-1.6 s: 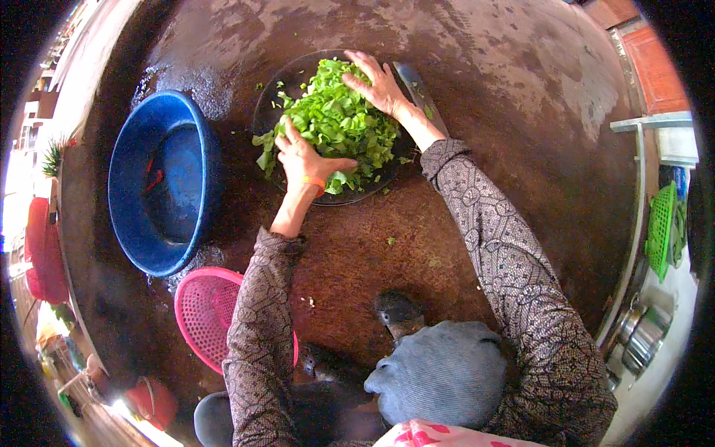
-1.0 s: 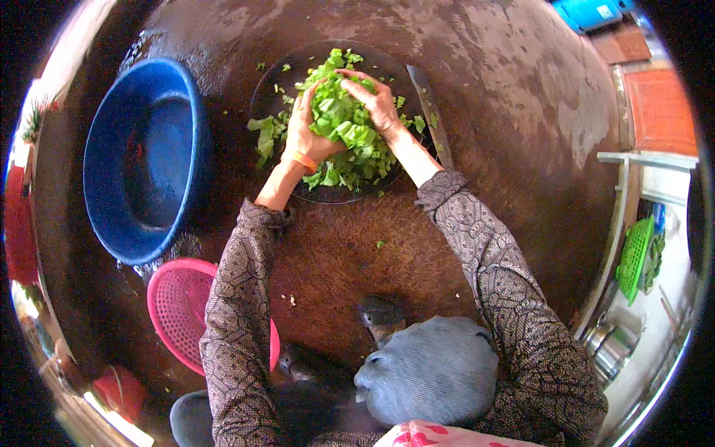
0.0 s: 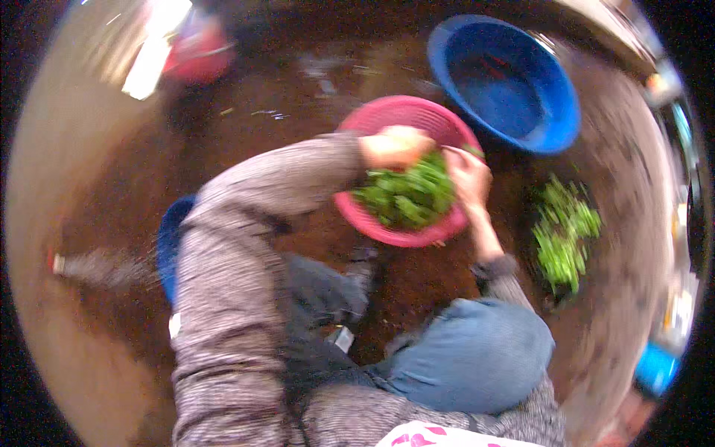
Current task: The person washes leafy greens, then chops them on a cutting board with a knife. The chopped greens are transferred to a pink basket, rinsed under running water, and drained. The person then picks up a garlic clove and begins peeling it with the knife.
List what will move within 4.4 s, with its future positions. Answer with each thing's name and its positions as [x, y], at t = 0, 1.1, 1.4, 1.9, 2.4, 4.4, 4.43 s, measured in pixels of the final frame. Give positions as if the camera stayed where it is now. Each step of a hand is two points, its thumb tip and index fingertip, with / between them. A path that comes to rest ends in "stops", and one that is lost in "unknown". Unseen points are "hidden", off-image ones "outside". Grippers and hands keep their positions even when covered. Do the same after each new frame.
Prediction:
chopped leafy greens: [407, 190] [404, 193] [404, 193] [543, 215] [521, 233] [352, 150] [355, 151]
pink plastic basket: [408, 171] [408, 171] [408, 171] [408, 171] [408, 171] [389, 157] [394, 161]
left hand: [414, 168]/[420, 152] [438, 168]/[447, 153] [519, 191]/[527, 176] [542, 233]/[552, 207] [548, 218]/[555, 201] [317, 150]/[323, 132] [322, 152]/[328, 132]
right hand: [450, 152]/[451, 149] [533, 272]/[557, 286] [542, 248]/[559, 268] [546, 226]/[567, 222] [556, 219]/[559, 206] [521, 309]/[520, 313] [520, 308]/[520, 313]

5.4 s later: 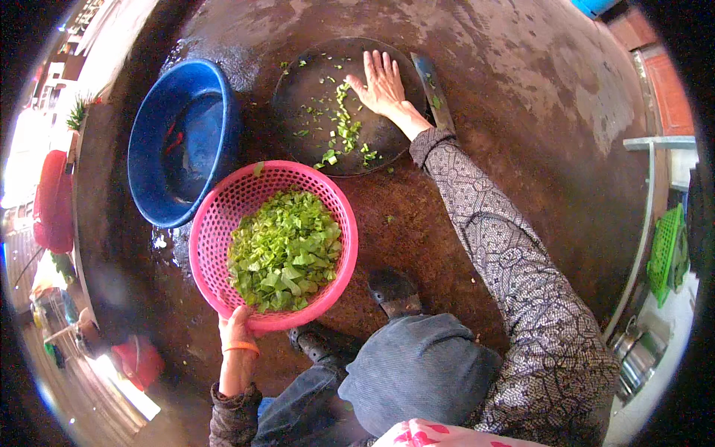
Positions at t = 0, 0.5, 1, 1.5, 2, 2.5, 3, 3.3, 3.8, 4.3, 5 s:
pink plastic basket: [274, 245] [275, 245] [275, 246] [272, 248] [275, 250] [273, 253] [272, 252] [272, 255] [273, 257] stops
left hand: [247, 307]/[231, 291] [251, 308]/[236, 292] [252, 308]/[237, 291] [250, 307]/[234, 289] [254, 315]/[243, 303] [254, 314]/[236, 298] [254, 318]/[236, 302] [252, 320]/[238, 308] [255, 324]/[241, 311] stops
right hand: [341, 86]/[357, 55] [294, 83]/[296, 60] [287, 104]/[285, 80] [326, 134]/[326, 95] [303, 143]/[308, 101] [324, 133]/[329, 128] [294, 129]/[293, 106] [298, 173]/[279, 164] [312, 111]/[320, 79] [349, 152]/[340, 150] [340, 167]/[323, 153]

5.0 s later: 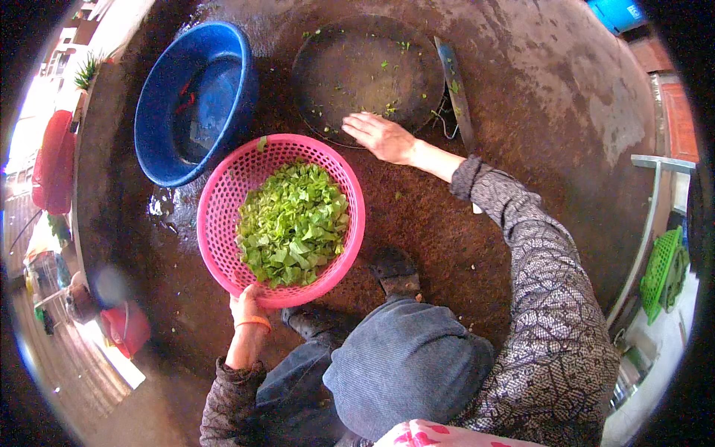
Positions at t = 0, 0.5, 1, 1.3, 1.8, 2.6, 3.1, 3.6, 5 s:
chopped leafy greens: [292, 223] [291, 226] [289, 231] [290, 280] [316, 318] [314, 316] [318, 319] [319, 318] [306, 319]
pink plastic basket: [281, 220] [281, 223] [278, 229] [284, 289] [310, 322] [308, 317] [312, 320] [310, 321] [309, 328]
left hand: [257, 285]/[246, 272] [258, 287]/[247, 274] [275, 294]/[263, 287] [336, 321]/[336, 319] [345, 324]/[349, 328] [346, 324]/[349, 323] [351, 325]/[348, 326] [347, 328]/[346, 329] [344, 331]/[346, 330]
right hand: [359, 138]/[345, 122] [369, 133]/[363, 128] [434, 109]/[430, 104] [449, 79]/[444, 77] [286, 42]/[276, 45] outside [263, 404]/[239, 400] [325, 314]/[311, 323] [325, 305]/[318, 316]

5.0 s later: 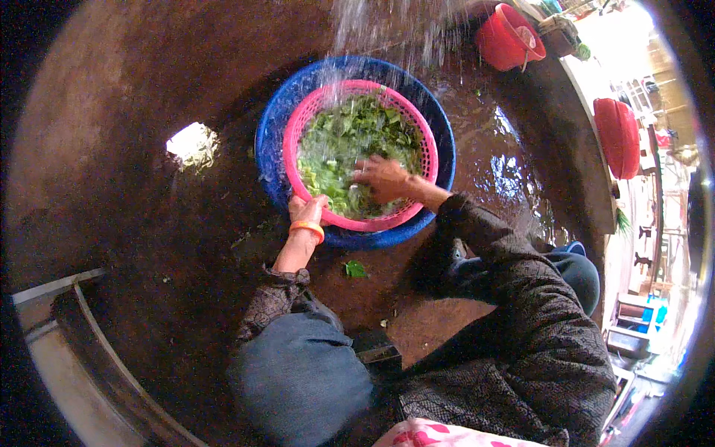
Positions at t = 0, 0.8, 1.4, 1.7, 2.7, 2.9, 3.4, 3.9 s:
left hand: [328, 197]/[318, 194] [330, 195]/[322, 197] [328, 193]/[321, 195] [332, 195]/[321, 196] [316, 185]/[308, 177] [334, 194]/[323, 187] [308, 176]/[297, 167] [325, 195]/[315, 191]
right hand: [364, 189]/[348, 168] [363, 186]/[356, 157] [360, 166]/[353, 129] [371, 165]/[366, 139] [368, 190]/[338, 167] [350, 169]/[341, 142] [367, 179]/[356, 146] [357, 176]/[351, 143]

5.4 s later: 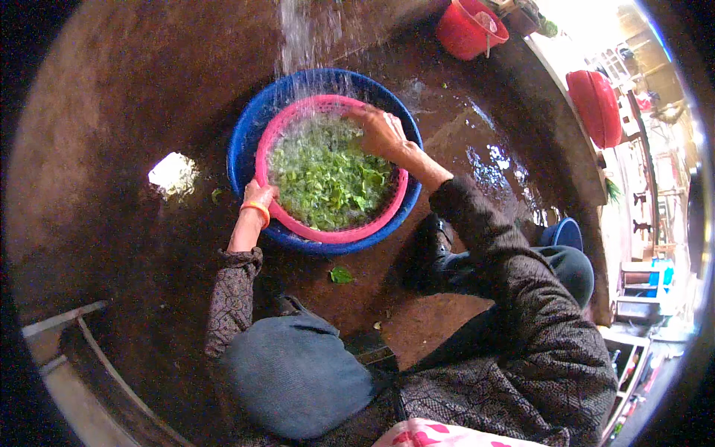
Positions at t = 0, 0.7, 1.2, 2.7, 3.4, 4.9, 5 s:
chopped leafy greens: [330, 177] [330, 176] [321, 166] [323, 165] [322, 161] [291, 144] [290, 143]
pink plastic basket: [332, 169] [331, 167] [322, 164] [326, 165] [325, 160] [297, 134] [297, 133]
left hand: [277, 191]/[269, 180] [275, 195]/[264, 176] [265, 188]/[252, 172] [269, 187]/[264, 182] [267, 182]/[260, 179] [230, 186]/[225, 180] [230, 188]/[225, 182]
right hand: [356, 143]/[346, 127] [381, 133]/[391, 139] [366, 145]/[387, 125] [376, 146]/[390, 128] [379, 139]/[392, 130] [408, 205]/[408, 193] [404, 211]/[405, 196]

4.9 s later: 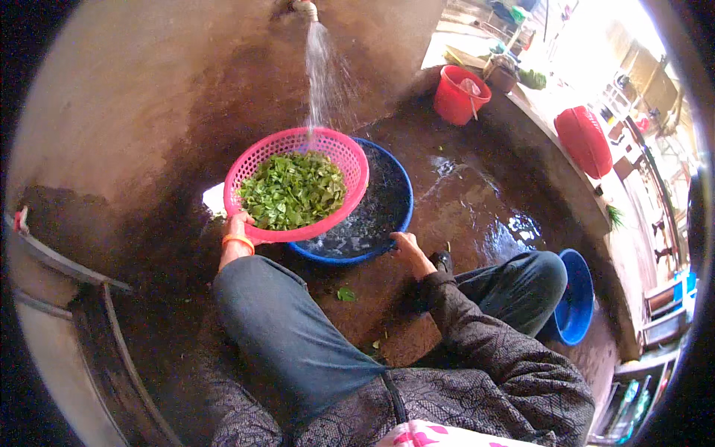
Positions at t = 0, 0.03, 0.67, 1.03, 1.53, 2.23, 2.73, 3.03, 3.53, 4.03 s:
chopped leafy greens: [292, 191] [291, 190] [279, 185] [277, 187] [274, 188] [280, 186] [282, 187] [284, 183] [329, 177] [339, 180]
pink plastic basket: [296, 184] [296, 184] [282, 180] [278, 183] [274, 183] [278, 180] [283, 180] [284, 178] [335, 171] [346, 177]
blue plastic basin: [351, 203] [351, 203] [388, 201] [392, 188] [391, 163] [455, 143] [435, 145] [419, 143] [376, 186] [358, 164]
left hand: [247, 215]/[244, 213] [247, 216]/[244, 214] [239, 218]/[239, 216] [236, 222]/[235, 221] [239, 224]/[241, 223] [243, 221]/[247, 218] [244, 223]/[245, 224] [247, 219]/[249, 219] [294, 200]/[287, 198] [319, 188]/[293, 196]
right hand: [388, 244]/[388, 235] [386, 250]/[387, 239] [429, 195]/[432, 197] [433, 161]/[434, 167] [423, 115]/[429, 123] [430, 91]/[446, 94] [402, 113]/[416, 106] [451, 106]/[456, 110] [409, 221]/[411, 226] [415, 175]/[416, 168]

